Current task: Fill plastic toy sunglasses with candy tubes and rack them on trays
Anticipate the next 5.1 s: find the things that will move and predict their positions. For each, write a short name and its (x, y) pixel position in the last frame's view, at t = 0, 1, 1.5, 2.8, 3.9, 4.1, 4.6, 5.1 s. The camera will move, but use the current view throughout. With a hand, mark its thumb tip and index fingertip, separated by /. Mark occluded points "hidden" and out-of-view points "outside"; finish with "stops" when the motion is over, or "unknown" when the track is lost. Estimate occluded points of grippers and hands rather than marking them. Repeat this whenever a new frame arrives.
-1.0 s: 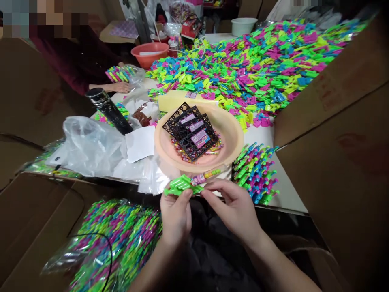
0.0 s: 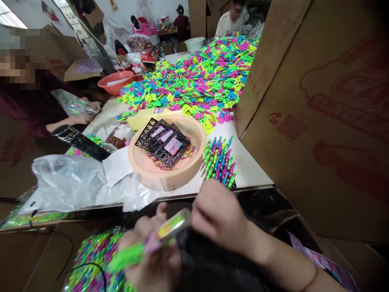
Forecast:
green plastic toy: (171, 189) (206, 177) (249, 154) hidden hidden hidden hidden hidden
candy tube with pink label: (190, 179) (220, 176) (236, 153) hidden hidden hidden hidden hidden
yellow plastic toy: hidden hidden hidden hidden (175, 142) (166, 157) (178, 173) (180, 174)
candy tube with red cap: hidden hidden hidden hidden (168, 155) (162, 162) (195, 164) (197, 170)
right hand: (197, 199)/(203, 214) (226, 179)/(220, 172) (232, 153)/(231, 154) unknown

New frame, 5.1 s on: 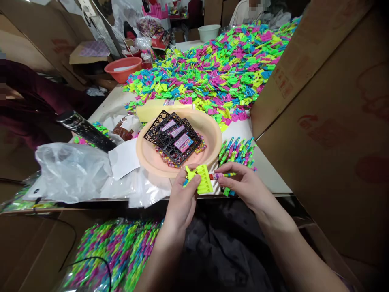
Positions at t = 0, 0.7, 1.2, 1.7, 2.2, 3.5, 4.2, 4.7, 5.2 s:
yellow plastic toy: (200, 178) (202, 181) (208, 187) (200, 185) (198, 183) (213, 187) (221, 183) (274, 158) (253, 163)
candy tube with red cap: (221, 176) (221, 183) (227, 188) (228, 180) (221, 177) (236, 176) (242, 176) (257, 163) hidden
left hand: (202, 175)/(197, 168) (207, 175)/(204, 172) (214, 181)/(209, 177) (203, 181)/(202, 178) (203, 180)/(198, 177) (217, 183)/(212, 179) (220, 176)/(221, 174) (210, 145)/(210, 145) (205, 153)/(205, 149)
right hand: (217, 179)/(216, 174) (221, 186)/(219, 180) (228, 195)/(226, 188) (225, 184)/(226, 179) (215, 182)/(215, 177) (226, 181)/(225, 180) (241, 172)/(237, 166) (257, 165)/(254, 162) (247, 169)/(244, 165)

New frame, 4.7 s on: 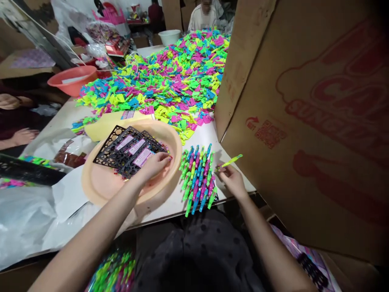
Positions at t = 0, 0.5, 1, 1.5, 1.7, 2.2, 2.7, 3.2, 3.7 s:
yellow plastic toy: (233, 161) (217, 169) (215, 166) hidden hidden hidden hidden hidden hidden
pink plastic toy: hidden hidden hidden hidden (192, 125) (188, 119) (153, 195) (152, 198) (164, 200)
candy tube with red cap: hidden hidden (146, 167) (135, 169) (138, 167) (132, 165) (163, 197) (179, 200) (179, 203)
left hand: (170, 159)/(172, 158) (170, 166)/(171, 161) (153, 165)/(154, 162) (141, 167)/(142, 165) (141, 168)/(144, 168) (133, 169)/(142, 167) (160, 205)/(164, 195) (156, 202)/(144, 184) (166, 203)/(162, 189)
right hand: (219, 171)/(217, 167) (212, 175)/(208, 172) (207, 175)/(205, 174) (206, 132)/(201, 130) (191, 130)/(188, 125) (189, 118)/(188, 115) (163, 194)/(159, 189) (174, 204)/(173, 202) (177, 208)/(170, 204)

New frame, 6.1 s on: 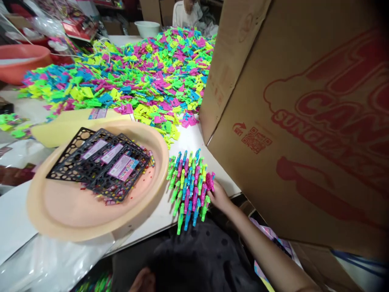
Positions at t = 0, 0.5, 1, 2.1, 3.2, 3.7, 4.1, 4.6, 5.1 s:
yellow plastic toy: hidden hidden hidden (207, 148) (148, 210) (160, 212) (165, 216) (157, 228) (199, 205)
candy tube with red cap: hidden hidden hidden (156, 197) (174, 218) (181, 217) (191, 226) (179, 242) (224, 218)
right hand: (205, 187)/(199, 187) (204, 188)/(198, 185) (181, 143)/(179, 137) (218, 153)/(219, 152) (170, 222)/(170, 216) (174, 224)/(172, 219) (177, 234)/(175, 225) (173, 251)/(162, 214) (213, 221)/(206, 192)

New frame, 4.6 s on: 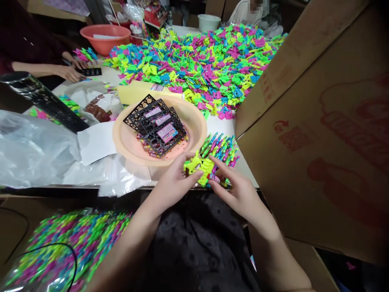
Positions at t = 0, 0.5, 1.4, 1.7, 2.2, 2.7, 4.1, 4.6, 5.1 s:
yellow plastic toy: (200, 168) (232, 166) (240, 173) (236, 172) (233, 174) (236, 173) hidden hidden hidden
candy tube with red cap: (216, 178) (254, 177) (232, 173) hidden hidden hidden hidden hidden hidden
yellow plastic toy: hidden hidden hidden hidden hidden hidden (142, 155) (166, 162) (187, 169)
candy tube with red cap: hidden hidden hidden hidden hidden hidden hidden (184, 161) (205, 169)
left hand: (205, 170)/(200, 158) (172, 142)/(179, 131) (190, 141)/(192, 137) (189, 138)/(191, 134) (180, 126)/(183, 121) (175, 134)/(182, 133) (144, 151)/(143, 151) (171, 161)/(166, 156) (193, 167)/(188, 162)
right hand: (211, 182)/(207, 159) (245, 175)/(243, 157) (231, 175)/(228, 172) (230, 176)/(225, 175) (228, 178)/(221, 176) (228, 143)/(226, 141) (172, 119)/(176, 120) (181, 161)/(179, 160) (203, 170)/(198, 167)

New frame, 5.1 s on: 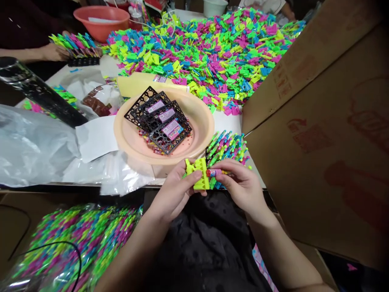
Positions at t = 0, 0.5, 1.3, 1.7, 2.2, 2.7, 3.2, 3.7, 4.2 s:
yellow plastic toy: (198, 174) (206, 183) (206, 184) (197, 180) (197, 184) (214, 194) (224, 196) (218, 195) (304, 197)
candy tube with red cap: (218, 173) (229, 184) (230, 178) (226, 178) (221, 177) (246, 196) (256, 191) (238, 182) (272, 188)
left hand: (205, 172)/(198, 165) (217, 181)/(205, 176) (212, 181)/(200, 178) (204, 176)/(194, 174) (204, 179)/(203, 176) (224, 189)/(217, 180) (236, 189)/(226, 181) (226, 190)/(216, 185) (268, 227)/(263, 230)
right hand: (215, 175)/(209, 170) (226, 185)/(220, 180) (234, 175)/(226, 174) (226, 177)/(220, 175) (220, 174)/(217, 174) (237, 189)/(218, 176) (246, 176)/(221, 186) (245, 191)/(243, 158) (263, 191)/(266, 185)

